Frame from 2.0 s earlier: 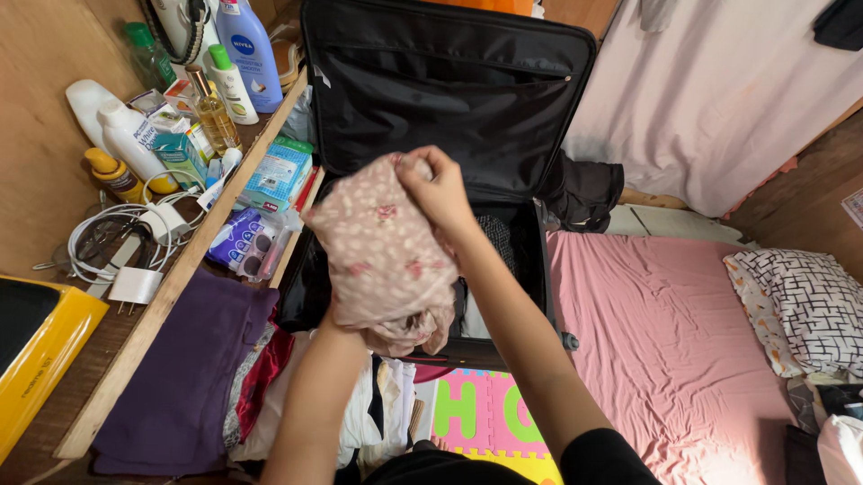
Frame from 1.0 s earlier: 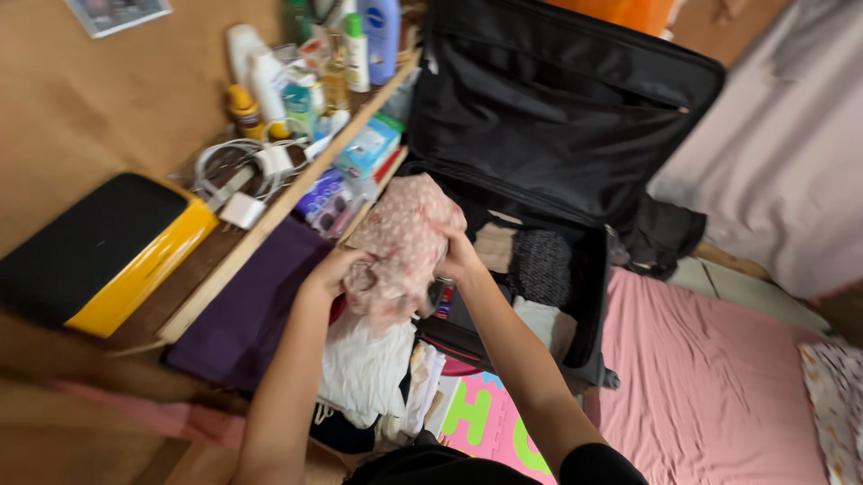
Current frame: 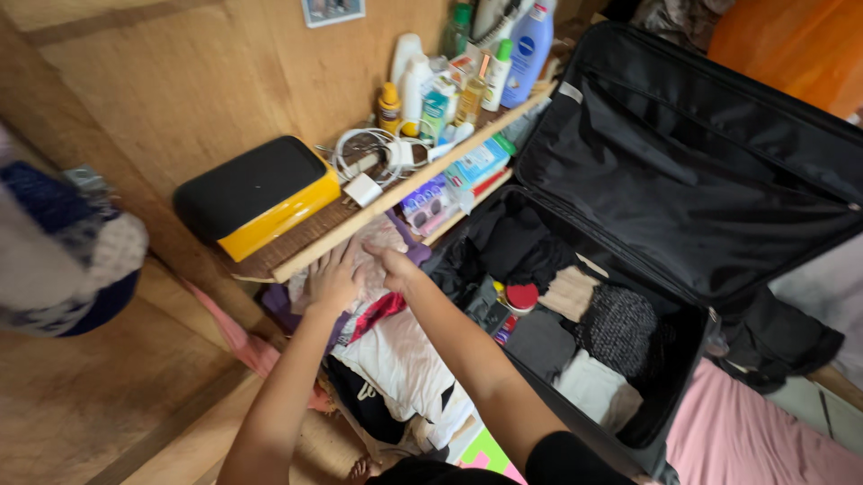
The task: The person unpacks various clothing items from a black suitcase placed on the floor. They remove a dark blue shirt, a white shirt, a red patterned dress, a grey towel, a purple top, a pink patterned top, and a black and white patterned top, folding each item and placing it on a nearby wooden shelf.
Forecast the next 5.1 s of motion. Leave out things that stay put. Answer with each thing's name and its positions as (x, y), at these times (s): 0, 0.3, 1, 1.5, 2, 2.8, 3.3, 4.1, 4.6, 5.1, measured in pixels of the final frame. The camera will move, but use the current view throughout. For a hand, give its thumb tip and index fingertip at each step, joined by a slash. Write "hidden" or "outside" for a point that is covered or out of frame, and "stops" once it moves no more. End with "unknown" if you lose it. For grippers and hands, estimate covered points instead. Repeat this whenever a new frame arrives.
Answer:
black and white patterned top: (619, 330) (619, 330) (619, 330) (630, 314) (626, 287) (603, 291) (674, 338) (597, 282) (649, 265) (670, 294)
left hand: (357, 267)/(345, 238) (417, 272)/(416, 241) (513, 364)/(523, 344) (552, 337)/(555, 308) (632, 242)/(639, 243) (548, 166)/(556, 169) (595, 362)/(595, 333) (515, 145)/(519, 131) (578, 73)/(562, 93) (671, 52)/outside
right hand: (367, 245)/(358, 246) (448, 259)/(439, 259) (626, 346)/(613, 338) (655, 294)/(646, 291) (683, 283)/(697, 259) (845, 302)/(831, 289) (835, 253)/(825, 246) outside outside outside

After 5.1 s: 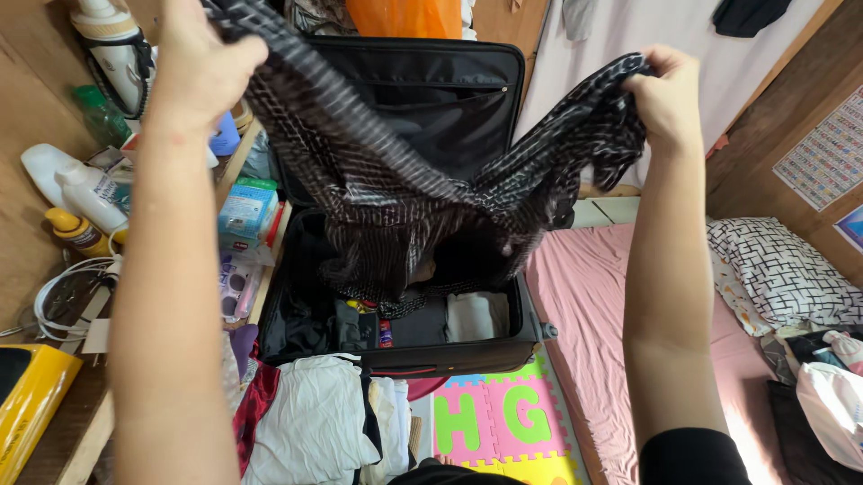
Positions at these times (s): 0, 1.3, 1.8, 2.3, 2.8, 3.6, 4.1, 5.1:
black and white patterned top: (418, 202) (425, 296) (405, 246) (442, 226) (438, 239) (395, 241) (394, 220) (387, 312)
left hand: (254, 41)/outside (327, 236)/(350, 229) (301, 204)/(299, 194) (234, 203)/(219, 182) (399, 126)/(401, 127) (360, 195)/(355, 178) (383, 179)/(390, 163) (367, 255)/(375, 243)
right hand: (622, 84)/(618, 70) (464, 222)/(455, 227) (516, 214)/(511, 200) (587, 176)/(586, 162) (443, 130)/(421, 136) (449, 172)/(453, 151) (397, 159)/(391, 163) (417, 261)/(392, 242)

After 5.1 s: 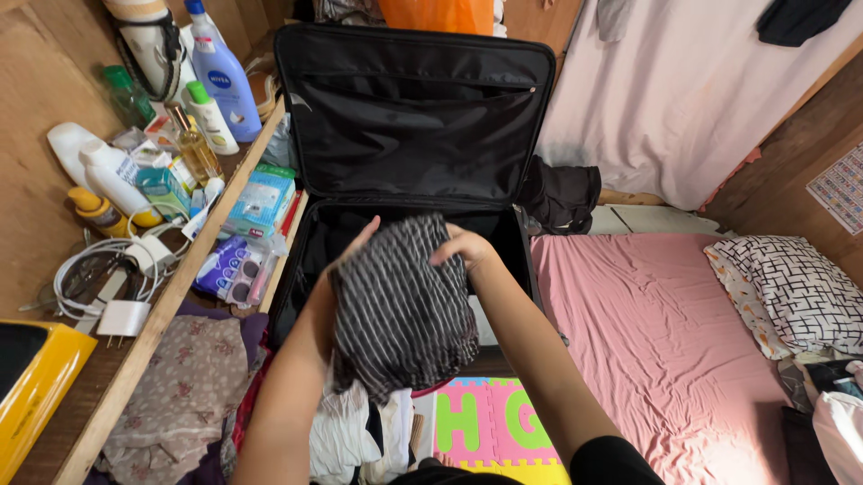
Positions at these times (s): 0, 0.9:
black and white patterned top: (402, 304) (315, 317)
left hand: (386, 244)/(395, 232) (268, 289)/(276, 275)
right hand: (437, 256)/(414, 234) (344, 292)/(331, 296)

